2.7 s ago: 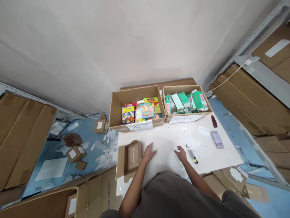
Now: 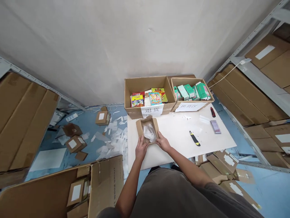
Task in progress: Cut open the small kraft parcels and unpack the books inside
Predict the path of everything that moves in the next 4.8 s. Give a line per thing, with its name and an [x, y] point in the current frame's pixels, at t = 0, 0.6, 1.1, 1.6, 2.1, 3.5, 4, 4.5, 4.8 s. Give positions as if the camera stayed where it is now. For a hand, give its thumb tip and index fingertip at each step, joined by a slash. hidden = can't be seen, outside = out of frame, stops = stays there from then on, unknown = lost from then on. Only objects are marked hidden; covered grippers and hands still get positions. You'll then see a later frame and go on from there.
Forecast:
open small kraft box: [148, 131] [177, 127] [240, 145] outside outside hidden hidden hidden hidden
crumpled translucent white wrapping: [149, 133] [176, 127] [234, 145] outside hidden hidden hidden hidden hidden
left hand: [147, 145]/[149, 144] [175, 142]/[176, 140] [233, 156]/[234, 156] [287, 194]/outside [265, 176]/[269, 169] outside outside outside outside
right hand: [156, 143]/[155, 143] [184, 141]/[183, 142] [242, 162]/[240, 162] outside outside [109, 211]/[97, 208] outside outside [77, 216]/outside

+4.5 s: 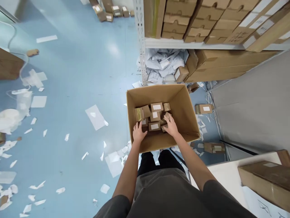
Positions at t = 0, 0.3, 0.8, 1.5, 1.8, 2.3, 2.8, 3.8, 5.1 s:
small kraft parcel with yellow tape: [139, 114] [139, 114] [139, 112] [148, 120] [154, 127] [167, 126] [165, 121] stops
small kraft parcel with white end label: [146, 111] [146, 111] [146, 111] [146, 111] [146, 111] [146, 111] [147, 110] [163, 124] [167, 122]
left hand: [146, 131]/[141, 122] [145, 125]/[139, 119] [143, 117]/[137, 115] [148, 128]/[146, 123] [152, 133]/[153, 128] [165, 132]/[167, 129] [153, 114]/[146, 112] [160, 126]/[161, 122] [155, 112]/[155, 103]
right hand: [164, 127]/[164, 116] [159, 122]/[159, 113] [157, 122]/[156, 115] [154, 124]/[151, 117] [159, 132]/[153, 124] [172, 130]/[170, 125] [162, 123]/[160, 117] [166, 126]/[160, 120] [160, 113]/[158, 104]

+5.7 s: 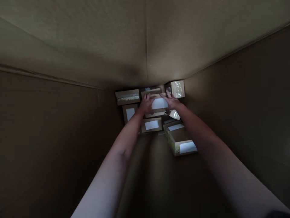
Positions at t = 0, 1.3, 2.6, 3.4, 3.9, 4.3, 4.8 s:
rectangular kraft parcel with two white labels: [158, 105] [201, 163] [204, 156] stops
small kraft parcel with white label: [151, 125] [151, 125] [153, 124] [153, 129] [153, 133] stops
right hand: [166, 113]/[161, 94] [214, 165]/[205, 149] [154, 132]/[152, 120] [156, 138]/[153, 125] [156, 140]/[155, 134] [153, 132]/[154, 121] [144, 111]/[143, 97]

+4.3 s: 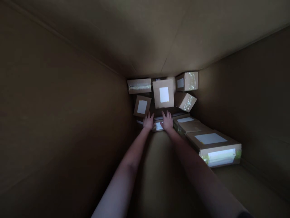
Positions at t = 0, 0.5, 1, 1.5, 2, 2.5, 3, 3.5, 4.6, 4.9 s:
narrow kraft parcel with taped seam: [140, 86] [141, 85] [142, 87] [145, 92] [157, 116] [162, 129] [160, 130] [160, 130] [160, 130] hidden
left hand: [154, 124]/[154, 114] [139, 94]/[137, 81] [139, 91]/[135, 80] [140, 98]/[138, 86] [153, 127]/[151, 108] [159, 141]/[162, 129] [149, 119]/[136, 111] [150, 115]/[137, 106] outside/[180, 207] unknown
right hand: [161, 122]/[163, 112] [155, 100]/[155, 85] [153, 102]/[153, 86] [155, 105]/[154, 88] [167, 123]/[160, 105] [170, 134]/[168, 126] [156, 118]/[153, 106] [153, 116]/[151, 105] outside/[177, 192] unknown

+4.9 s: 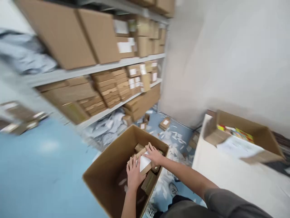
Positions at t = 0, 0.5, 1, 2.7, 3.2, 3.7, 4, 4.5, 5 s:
taped kraft parcel with white labels: [144, 161] [214, 162] [246, 183] [275, 187] [285, 186] [265, 179] [270, 182] [282, 178] [275, 187]
left hand: [143, 173]/[141, 156] [207, 172]/[211, 155] [232, 186]/[237, 176] [270, 185]/[254, 169] [285, 196]/[272, 176] [263, 181]/[248, 169] [275, 199]/[259, 178] [277, 181]/[265, 170] [270, 182]/[255, 168]
right hand: [154, 167]/[142, 153] [219, 179]/[215, 155] [253, 203]/[254, 187] [284, 192]/[279, 182] [286, 200]/[283, 186] [274, 187]/[272, 180] [281, 205]/[274, 190] [286, 188]/[283, 178] [281, 186]/[280, 178]

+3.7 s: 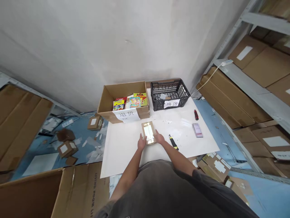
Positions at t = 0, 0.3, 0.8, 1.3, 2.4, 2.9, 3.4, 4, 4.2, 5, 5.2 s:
taped kraft parcel with white labels: [149, 133] [150, 133] [151, 127] [149, 138] [150, 138] [149, 137] [149, 138] [151, 139] [151, 138] [153, 137] [151, 136]
black and yellow utility knife: [174, 142] [174, 142] [174, 142] [174, 142] [171, 140] [152, 132] [150, 133] [154, 150] [153, 151] [166, 139] [163, 135]
left hand: [147, 136]/[142, 132] [152, 145]/[146, 135] [149, 133]/[145, 127] [147, 136]/[141, 130] [147, 146]/[146, 130] [148, 147]/[147, 130] [146, 147]/[147, 131] [147, 148]/[149, 132] [147, 148]/[149, 132] [154, 147]/[151, 134] [153, 148]/[157, 141]
right hand: [154, 135]/[155, 128] [157, 145]/[155, 136] [155, 133]/[155, 126] [153, 133]/[154, 126] [169, 144]/[172, 136] [152, 137]/[151, 130] [148, 139]/[149, 130] [152, 158]/[153, 149] [153, 160]/[153, 151] [160, 142]/[167, 137] [158, 141]/[164, 133]

